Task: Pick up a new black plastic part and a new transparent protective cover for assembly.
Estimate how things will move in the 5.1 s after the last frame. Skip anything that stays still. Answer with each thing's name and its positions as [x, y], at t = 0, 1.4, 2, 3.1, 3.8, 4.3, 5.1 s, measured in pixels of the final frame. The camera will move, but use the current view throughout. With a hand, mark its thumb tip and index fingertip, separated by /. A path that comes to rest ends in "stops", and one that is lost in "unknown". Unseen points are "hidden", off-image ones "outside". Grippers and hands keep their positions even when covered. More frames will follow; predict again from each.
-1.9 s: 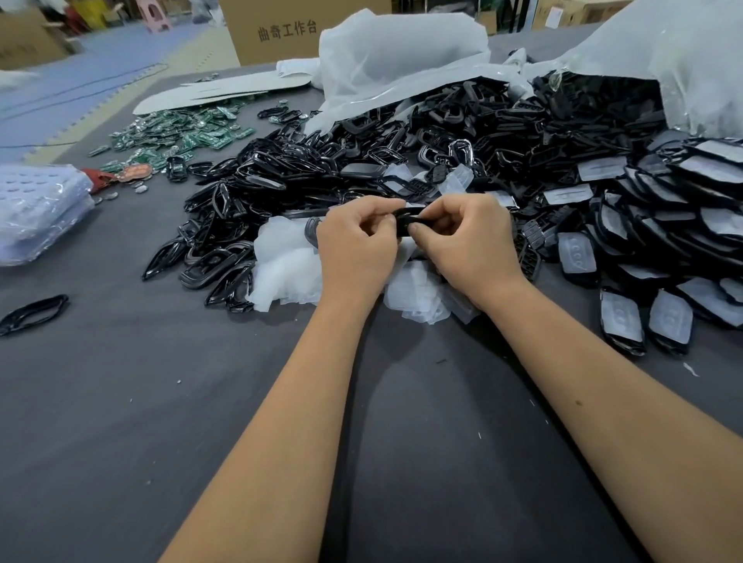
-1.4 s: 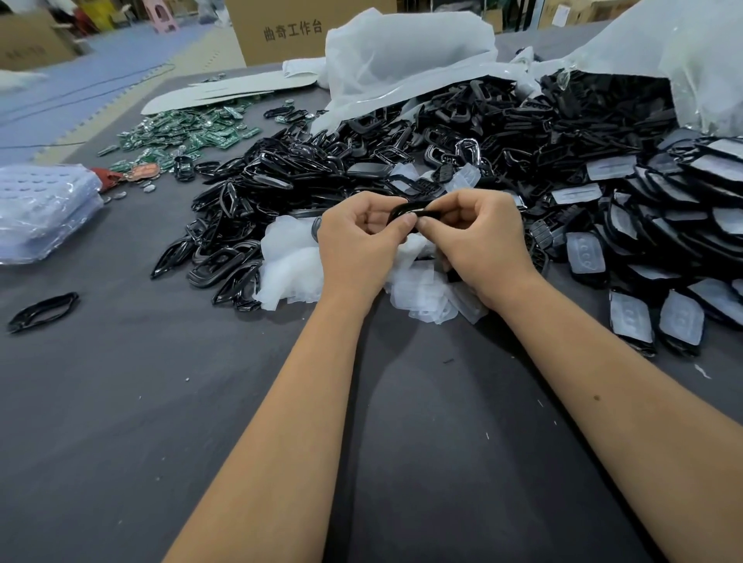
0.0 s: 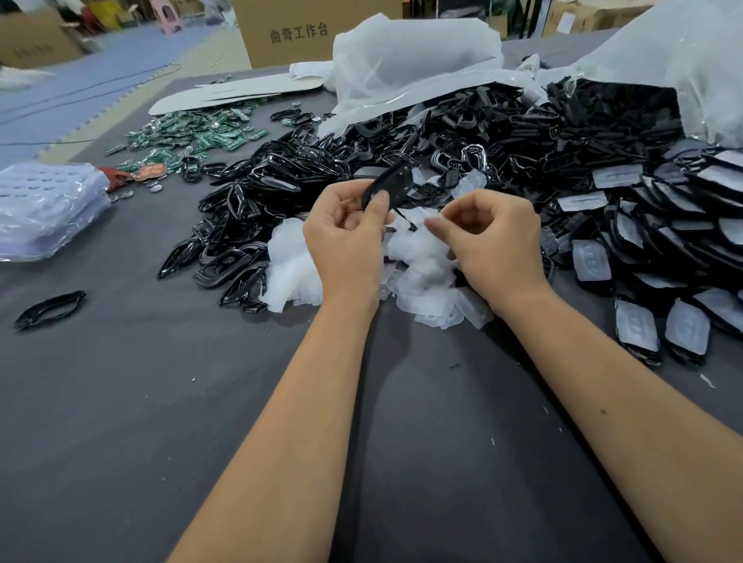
black key fob shell: [388, 187] [395, 210] [406, 212] [422, 220] [424, 220] stops
translucent protective cover: hidden [429, 206] [423, 216] [426, 220] stops
left hand: [379, 202]/[374, 194] [395, 222]/[394, 207] [407, 224]/[411, 203] [414, 223]/[420, 207] [413, 222]/[418, 211] [412, 225]/[419, 211] [419, 229]/[422, 213]
right hand: [425, 218]/[440, 223] [441, 209]/[452, 202] [438, 208]/[447, 213] [441, 204]/[451, 212] [439, 210]/[452, 203] [440, 214]/[445, 209] [428, 220]/[436, 213]

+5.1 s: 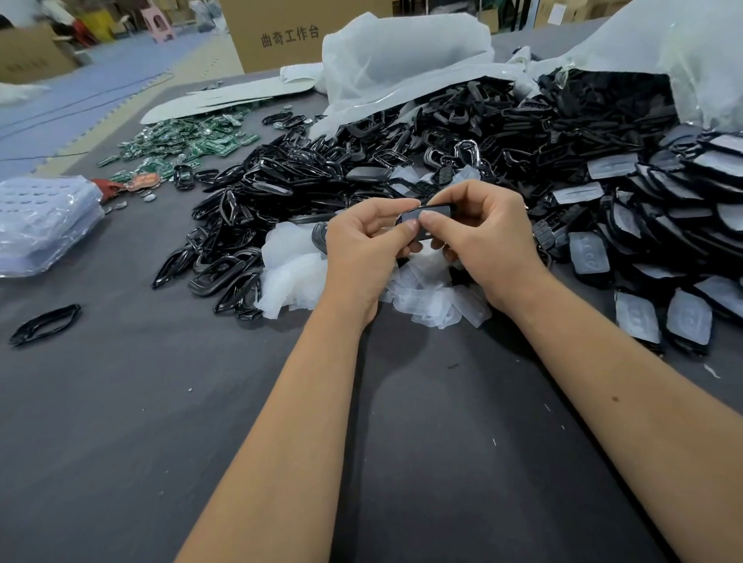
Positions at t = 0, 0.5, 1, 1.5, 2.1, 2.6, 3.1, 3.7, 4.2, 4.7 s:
black key fob shell: [423, 221] [420, 224] [418, 221] [416, 225] [419, 225] [396, 214] [410, 197] [410, 202] [412, 201] [458, 180]
translucent protective cover: [423, 222] [421, 224] [420, 222] [417, 225] [421, 226] [396, 210] hidden hidden hidden hidden
left hand: [413, 228]/[416, 211] [412, 230]/[415, 216] [408, 229]/[408, 214] [410, 231]/[412, 215] [411, 227]/[413, 216] [379, 204]/[386, 202] [394, 206]/[405, 201] [396, 203]/[409, 200] [398, 201]/[413, 199] [437, 181]/[445, 177]
right hand: [422, 218]/[430, 211] [433, 210]/[431, 217] [441, 207]/[432, 213] [430, 212]/[427, 219] [436, 213]/[429, 219] [407, 222]/[401, 197] [431, 201]/[421, 210] [432, 222]/[428, 196] [434, 223]/[433, 179] [484, 206]/[496, 167]

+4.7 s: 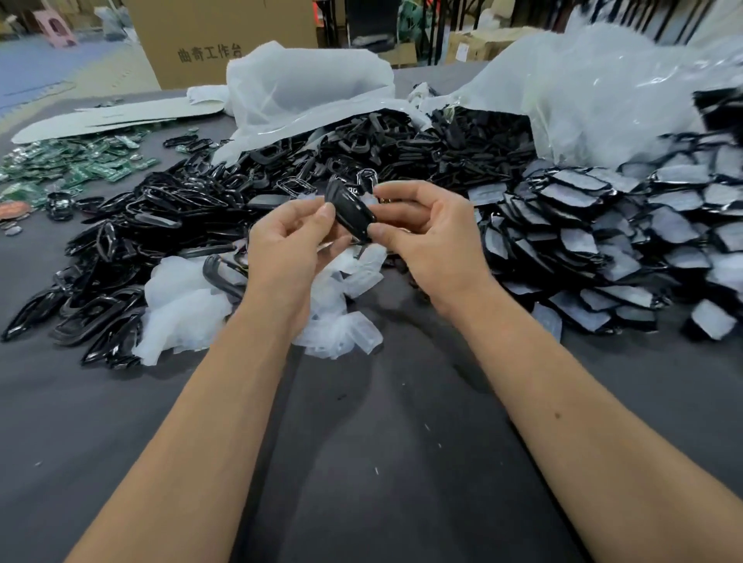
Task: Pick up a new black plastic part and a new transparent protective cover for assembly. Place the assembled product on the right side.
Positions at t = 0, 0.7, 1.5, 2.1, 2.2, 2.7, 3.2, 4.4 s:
black key fob shell: [351, 209] [575, 172] [573, 182] stops
left hand: [326, 211]/[334, 208] [505, 166]/[515, 184] [360, 207]/[360, 206] [342, 191]/[342, 213] [347, 188]/[348, 208] [361, 216]/[360, 207] [323, 183]/[317, 193] [282, 248]/[258, 230]
right hand: [372, 235]/[379, 198] [612, 166]/[574, 157] [424, 201]/[407, 192] [458, 154]/[442, 163] [450, 167]/[433, 173] [429, 180]/[420, 181] [370, 202]/[361, 218] [333, 249]/[331, 229]

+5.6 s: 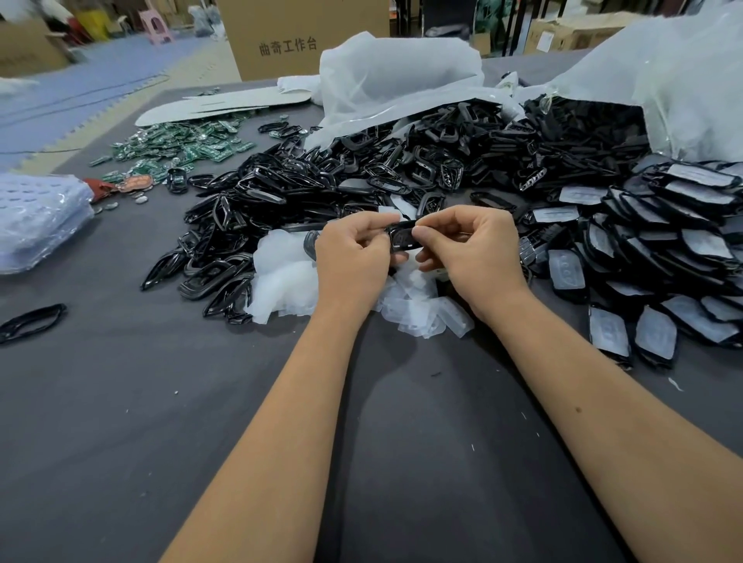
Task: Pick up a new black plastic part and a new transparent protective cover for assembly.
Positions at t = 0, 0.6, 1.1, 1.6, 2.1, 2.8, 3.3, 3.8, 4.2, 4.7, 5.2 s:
black key fob shell: [399, 236] [408, 235] [370, 225] [371, 223] [388, 222] [402, 221] [409, 229] stops
small black button insert: [405, 237] [408, 236] [376, 225] [378, 223] [395, 221] hidden hidden hidden hidden hidden hidden
translucent protective cover: hidden hidden hidden hidden [462, 235] [419, 223] [412, 228] [413, 229] [413, 227] [413, 232] [414, 233]
left hand: [371, 243]/[396, 221] [393, 240]/[400, 225] [363, 231]/[371, 212] [362, 228]/[365, 212] [378, 229]/[384, 206] [395, 236]/[401, 214] [383, 234]/[406, 215] [400, 238]/[406, 218] stops
right hand: [415, 232]/[419, 231] [414, 237]/[428, 232] [373, 280]/[405, 271] [390, 296]/[404, 295] [462, 210]/[479, 226] [429, 218]/[432, 211] [423, 217]/[436, 224] stops

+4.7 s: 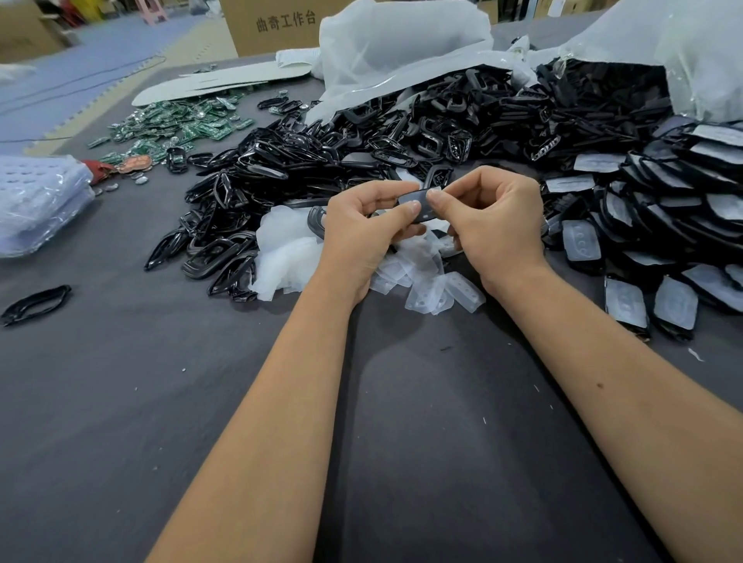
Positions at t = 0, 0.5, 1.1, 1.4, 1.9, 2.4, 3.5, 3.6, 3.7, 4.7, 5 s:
black key fob shell: [419, 204] [420, 205] [415, 208] [414, 209] [417, 206] [418, 206] [415, 209] [414, 210] [414, 211] [416, 177] [410, 184]
left hand: [413, 211]/[415, 192] [410, 210]/[416, 193] [403, 211]/[410, 197] [406, 210]/[410, 197] [406, 212]/[414, 195] [411, 213]/[416, 194] [413, 210]/[412, 196] [414, 217]/[411, 198] [412, 219]/[411, 199] [400, 197]/[401, 187] [401, 198]/[404, 196]
right hand: [431, 190]/[442, 202] [433, 190]/[445, 200] [427, 194]/[441, 202] [427, 195]/[439, 202] [430, 192]/[443, 202] [424, 196]/[452, 189] [434, 194]/[436, 205] [434, 196]/[435, 206] [434, 197]/[434, 207] [428, 195]/[425, 186] [434, 196]/[421, 184]

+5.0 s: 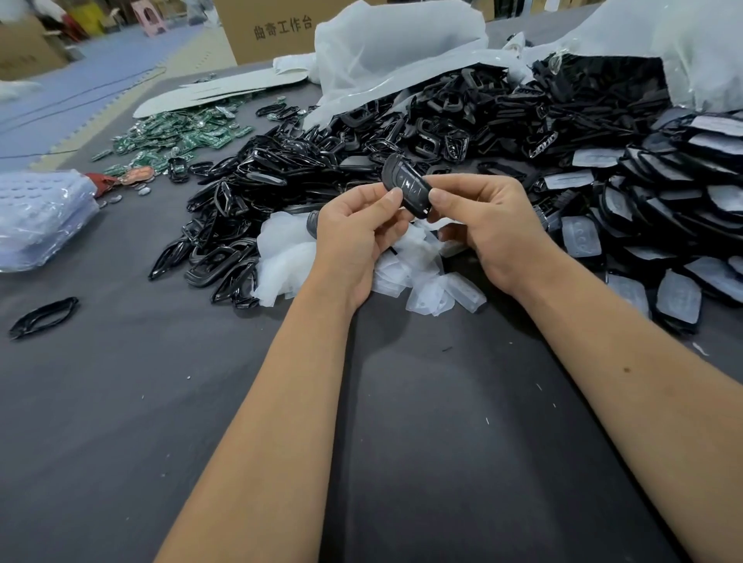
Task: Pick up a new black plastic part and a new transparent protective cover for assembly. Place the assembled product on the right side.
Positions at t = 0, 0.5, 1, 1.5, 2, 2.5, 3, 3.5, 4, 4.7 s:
black key fob shell: [407, 186] [408, 190] [417, 201] [545, 164] [699, 119] [717, 130] stops
small black button insert: [411, 189] [412, 195] [421, 205] hidden hidden hidden hidden hidden hidden hidden
black key fob shell: hidden hidden hidden hidden hidden hidden hidden [376, 167] [373, 216] [395, 204]
small black button insert: hidden hidden hidden hidden hidden hidden hidden [442, 178] [428, 196] [423, 189]
left hand: [398, 200]/[402, 198] [398, 199]/[406, 195] [407, 208]/[418, 201] [544, 165]/[542, 148] [642, 166]/[661, 149] [419, 186]/[432, 170] [444, 182]/[429, 172] [375, 187]/[358, 193] [378, 200]/[365, 202] [374, 202]/[377, 198]
right hand: [431, 197]/[418, 186] [428, 215]/[422, 182] [432, 213]/[428, 179] [632, 134]/[614, 108] outside/[719, 81] [481, 187]/[461, 181] [469, 196]/[451, 184] [439, 196]/[439, 174] [424, 213]/[421, 187] [430, 195]/[430, 184]

